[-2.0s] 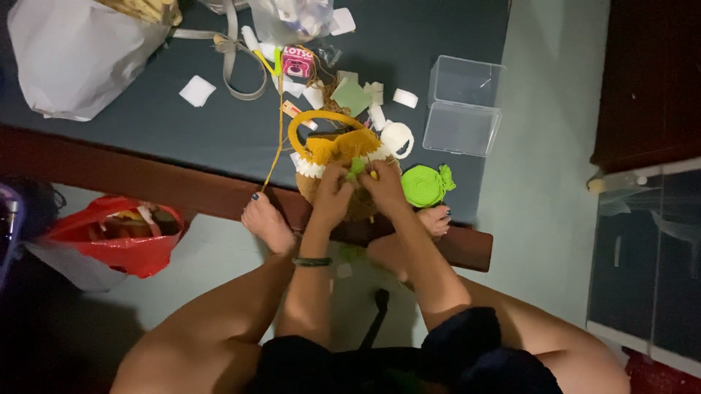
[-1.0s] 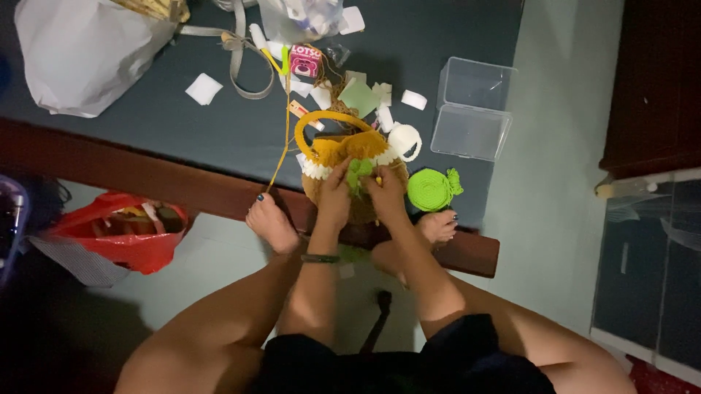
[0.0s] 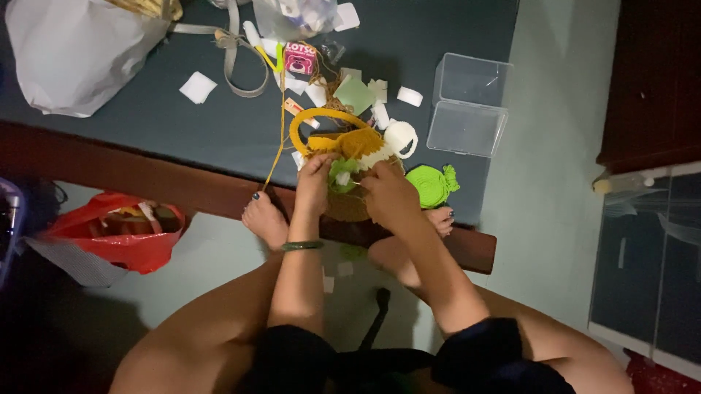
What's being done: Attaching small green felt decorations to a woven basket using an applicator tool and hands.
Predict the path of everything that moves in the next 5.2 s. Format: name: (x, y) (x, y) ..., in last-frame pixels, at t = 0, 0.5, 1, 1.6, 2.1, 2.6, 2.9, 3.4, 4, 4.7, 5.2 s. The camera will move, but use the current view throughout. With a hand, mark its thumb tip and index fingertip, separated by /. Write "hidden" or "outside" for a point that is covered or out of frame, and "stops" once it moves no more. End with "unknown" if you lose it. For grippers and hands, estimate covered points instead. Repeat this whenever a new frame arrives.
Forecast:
yellow-handled applicator tool: (358, 184) (357, 180) (354, 182) (360, 183) (362, 180) (365, 177) (366, 175) (355, 185) (358, 180) (365, 178) (371, 175)
left hand: (330, 159)/(337, 153) (330, 166)/(340, 158) (344, 169)/(333, 156) (335, 170)/(336, 177) (346, 176)/(346, 182) (348, 164)/(334, 163) (331, 160)/(330, 157) (331, 161)/(331, 160) (347, 166)/(346, 159) (351, 166)/(351, 168) (349, 175)/(342, 161)
right hand: (366, 195)/(367, 188) (365, 184)/(359, 168) (359, 190)/(350, 172) (362, 189)/(354, 168) (364, 186)/(361, 170) (369, 186)/(362, 168) (377, 180)/(369, 175) (361, 190)/(356, 174) (363, 187)/(358, 168) (367, 182)/(362, 165) (359, 181)/(363, 168)

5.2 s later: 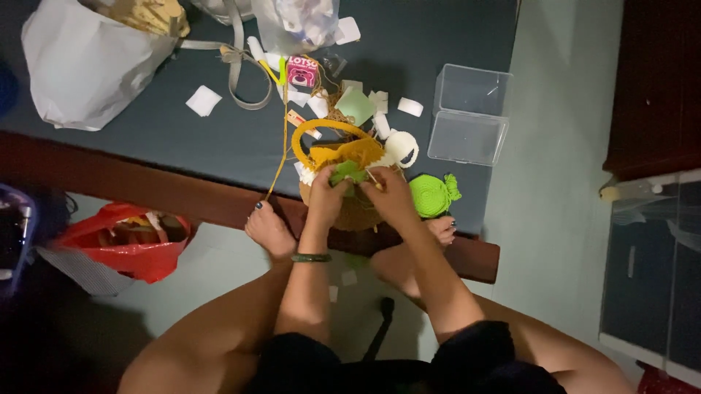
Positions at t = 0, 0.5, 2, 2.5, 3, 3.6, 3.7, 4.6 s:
green clover decoration: (348, 173) (349, 172) (351, 176) (355, 172) (360, 181) (360, 184) (360, 184) (358, 178)
left hand: (352, 180)/(345, 166) (347, 182)/(346, 163) (353, 186)/(344, 172) (357, 176)/(351, 170) (354, 167)/(348, 181) (362, 173)/(352, 172) (360, 178)/(356, 175) (369, 173)/(344, 169)
right hand: (362, 187)/(366, 173) (362, 186)/(360, 180) (356, 180)/(362, 170) (359, 183)/(364, 173) (365, 188)/(361, 186) (372, 177)/(378, 174) (374, 174)/(376, 171) (369, 185)/(373, 179)

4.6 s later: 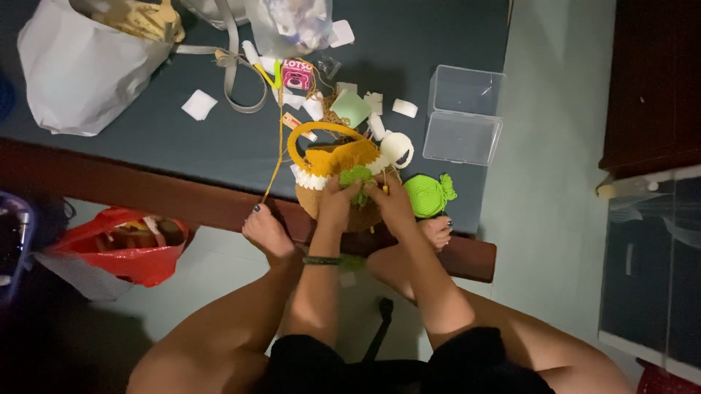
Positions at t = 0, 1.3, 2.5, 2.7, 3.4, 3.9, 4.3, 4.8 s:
green clover decoration: (356, 180) (362, 178) (348, 169) (347, 168) (353, 168) (344, 168) (339, 170) (346, 177)
yellow-handled applicator tool: (384, 184) (390, 170) (376, 162) (378, 161) (379, 161) (388, 163) (432, 171) (361, 160)
left hand: (367, 175)/(342, 170) (352, 198)/(346, 158) (339, 173)/(340, 179) (338, 169)/(339, 178) (322, 183)/(314, 163) (345, 175)/(340, 167) (344, 162)/(341, 160) (340, 171)/(343, 166)
right hand: (367, 186)/(372, 180) (378, 178)/(382, 168) (360, 162)/(363, 162) (366, 160)/(365, 165) (361, 166)/(366, 161) (375, 164)/(382, 159) (416, 176)/(418, 170) (353, 169)/(349, 164)

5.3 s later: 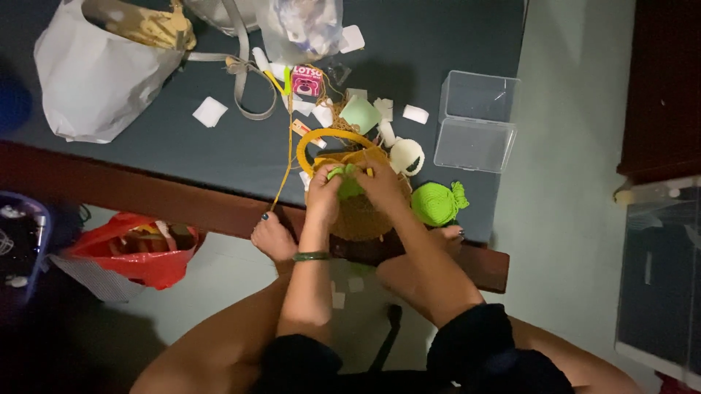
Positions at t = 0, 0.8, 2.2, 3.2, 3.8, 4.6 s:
green clover decoration: (347, 180) (342, 189) (364, 210) (365, 200) (358, 195) (357, 192)
yellow-handled applicator tool: (368, 171) (393, 182) (388, 191) (403, 193) (433, 177) (439, 179)
left hand: (340, 178)/(343, 166) (333, 186)/(327, 177) (361, 214)/(353, 193) (365, 196)/(350, 191) (354, 185)/(346, 185) (340, 195)/(334, 190)
right hand: (359, 170)/(357, 163) (380, 188)/(376, 181) (370, 196)/(373, 192) (386, 194)/(392, 190) (430, 184)/(438, 178) (441, 190)/(445, 184)

